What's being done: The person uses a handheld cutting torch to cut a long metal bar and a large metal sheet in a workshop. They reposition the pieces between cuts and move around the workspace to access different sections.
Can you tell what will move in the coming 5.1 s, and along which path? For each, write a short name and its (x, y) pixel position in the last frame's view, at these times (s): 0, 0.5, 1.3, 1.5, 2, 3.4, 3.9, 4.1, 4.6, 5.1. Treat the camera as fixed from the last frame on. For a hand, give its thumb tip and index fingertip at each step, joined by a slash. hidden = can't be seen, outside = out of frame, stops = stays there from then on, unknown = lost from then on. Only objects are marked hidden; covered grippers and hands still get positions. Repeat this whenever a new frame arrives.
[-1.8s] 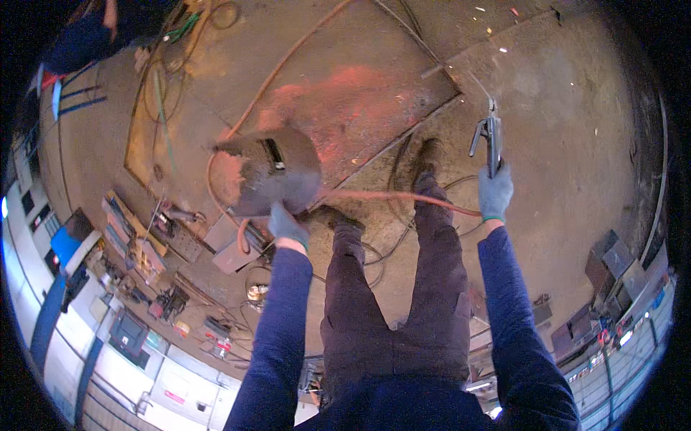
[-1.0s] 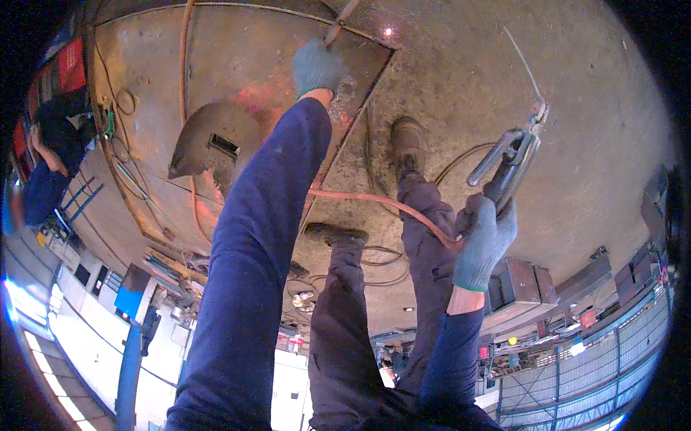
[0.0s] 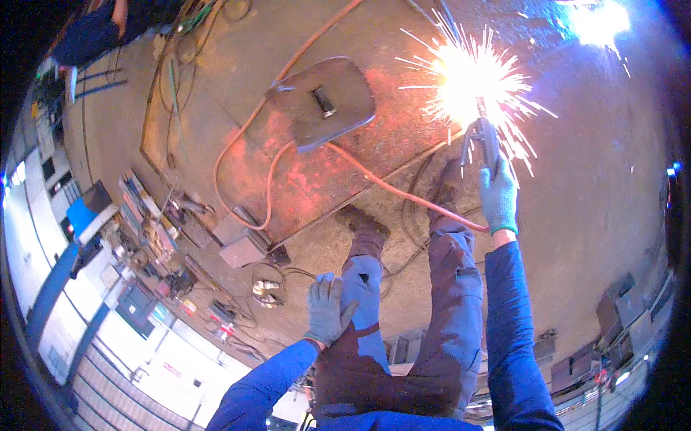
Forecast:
welding electrode holder with orange cable: (488, 145) (472, 140) (492, 124) (477, 135) (470, 136) (503, 108) (632, 246) (652, 229) (631, 128) (593, 104)
long thin rusty metal bar: (500, 64) (500, 64) (500, 64) (500, 64) (486, 85) (521, 59) (527, 50) (527, 50) (527, 50) (541, 31)
left hand: (355, 302)/(338, 278) (349, 264)/(334, 253) (368, 147)/(365, 153) (421, 140)/(405, 139) (453, 131)/(446, 129) (429, 121)/(416, 112) (503, 269)/(506, 233) (598, 257)/(598, 214) (627, 111)/(611, 95) (552, 44)/(542, 28)
right hand: (485, 163)/(498, 147) (470, 165)/(480, 155) (485, 146)/(491, 159) (470, 156)/(475, 166) (466, 160)/(479, 153) (497, 141)/(504, 133) (619, 254)/(613, 249) (647, 234)/(642, 225) (628, 126)/(623, 124) (589, 104)/(585, 101)

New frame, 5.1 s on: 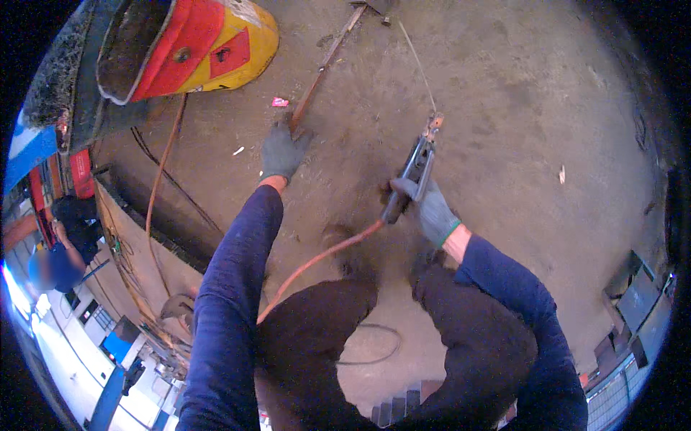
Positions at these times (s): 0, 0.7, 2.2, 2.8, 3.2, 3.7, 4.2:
welding electrode holder with orange cable: (415, 169) (412, 164) (420, 158) (453, 103) (449, 99) (439, 93) (436, 88)
long thin rusty metal bar: (297, 116) (284, 122) (297, 116) (299, 107) (301, 107) (298, 109) (301, 114)
left hand: (307, 132)/(288, 117) (284, 138)/(274, 127) (303, 116)/(289, 107) (297, 114)/(289, 107) (297, 115)/(290, 108) (297, 112)/(289, 107) (300, 110)/(293, 109)
right hand: (395, 186)/(395, 179) (396, 177)/(392, 172) (404, 167)/(401, 173) (450, 107)/(439, 110) (443, 109)/(435, 111) (429, 106)/(427, 104) (427, 105)/(424, 104)

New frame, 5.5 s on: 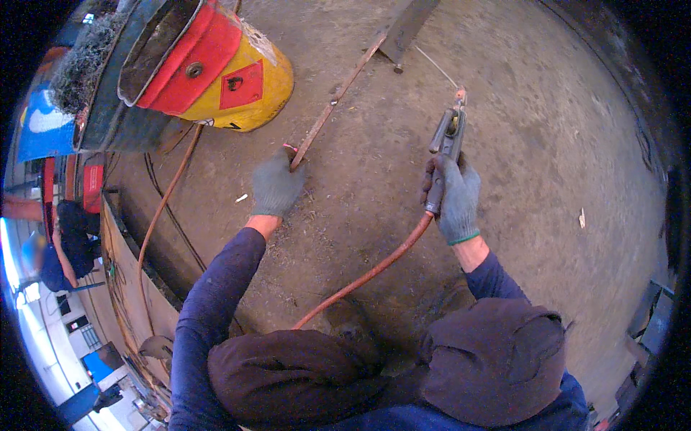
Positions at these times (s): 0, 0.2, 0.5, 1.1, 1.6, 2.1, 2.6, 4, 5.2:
welding electrode holder with orange cable: (450, 140) (450, 138) (446, 130) (445, 130) (455, 138) (486, 224) (489, 232) (490, 219) (537, 177)
long thin rusty metal bar: (299, 158) (300, 156) (298, 156) (298, 160) (309, 163) (348, 139) (348, 139) (390, 114) (240, 262)
dark steel angle piece: (408, 28) (408, 28) (408, 28) (408, 28) (408, 28) outside (445, 0) (449, 11) (449, 11)
left hand: (303, 164)/(292, 152) (300, 164)/(293, 156) (302, 164)/(294, 154) (303, 169)/(293, 154) (313, 173)/(302, 163) (369, 55)/(364, 49) (389, 63)/(384, 63) (382, 130)/(383, 111) (291, 288)/(276, 279)
right hand: (440, 159)/(438, 157) (439, 158)/(437, 158) (439, 148)/(433, 152) (438, 151)/(433, 152) (445, 152)/(441, 156) (472, 223)/(473, 225) (474, 232)/(478, 231) (478, 217)/(475, 218) (530, 174)/(530, 171)

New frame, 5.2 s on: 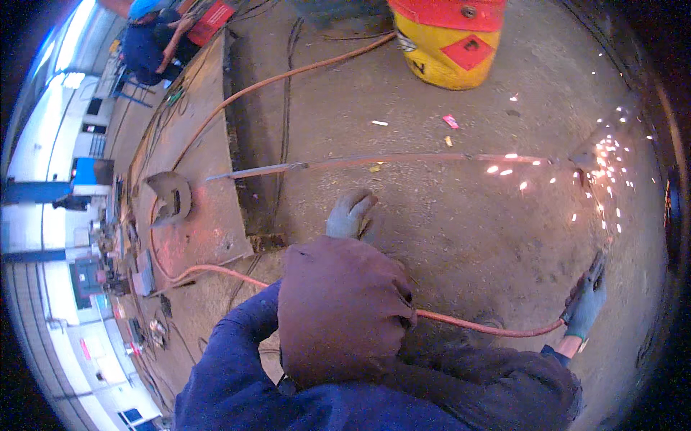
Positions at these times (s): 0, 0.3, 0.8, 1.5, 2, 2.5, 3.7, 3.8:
welding electrode holder with orange cable: (589, 278) (589, 263) (593, 268) (524, 181) (284, 314) (279, 315) (298, 315) (293, 312)
left hand: (374, 216)/(373, 198) (359, 183)/(339, 159) (353, 179)/(334, 157) (304, 266)/(303, 253) outside outside outside outside
right hand: (587, 272)/(588, 271) (586, 276)/(594, 267) (583, 280)/(595, 269) (514, 221)/(512, 182) (294, 343)/(298, 291) (288, 337)/(283, 286) (311, 340)/(299, 303) (307, 345)/(295, 307)

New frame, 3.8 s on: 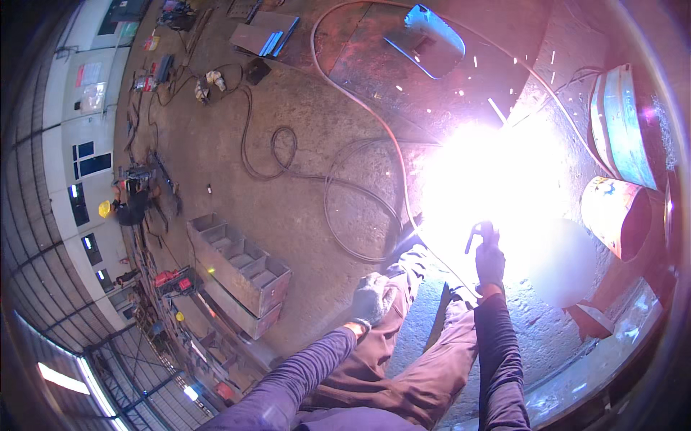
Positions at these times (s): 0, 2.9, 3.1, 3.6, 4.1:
welding electrode holder with orange cable: (486, 233) hidden hidden outside outside
left hand: (393, 290)/(386, 280) (144, 53)/(144, 61) (135, 39)/(135, 44) (134, 28)/(133, 32) (140, 24)/(141, 24)

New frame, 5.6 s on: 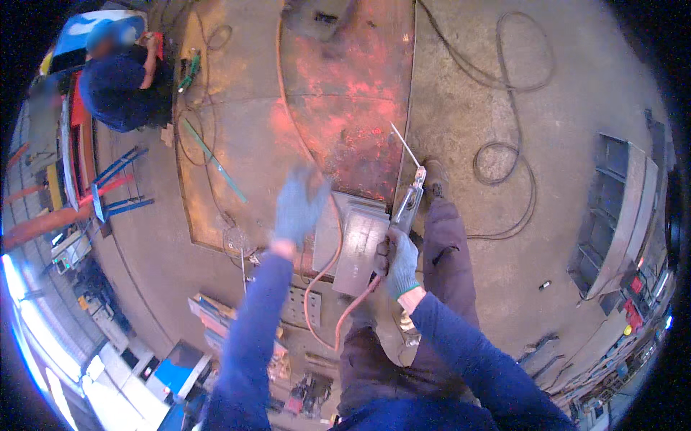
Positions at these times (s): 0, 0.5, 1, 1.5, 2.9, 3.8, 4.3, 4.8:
welding electrode holder with orange cable: (404, 213) (420, 177) (397, 221) (300, 415) (283, 425) (271, 374) (251, 360) hidden
dark handheld welding shield: (320, 16) (313, 9) (294, 223) (247, 423) (259, 410) (287, 398) hidden hidden
left hand: (324, 188)/(310, 172) (347, 17)/(333, 15) (258, 280)/(265, 270) outside/(259, 430) (283, 419)/(289, 415) (285, 400)/(281, 399) (272, 387)/(273, 383) (273, 389)/(273, 385)
right hand: (391, 231)/(388, 240) (415, 197)/(413, 204) (388, 241)/(385, 250) (290, 411)/(289, 406) (288, 426)/(291, 421) (284, 377)/(282, 375) (258, 364)/(253, 358) (258, 376)/(251, 374)

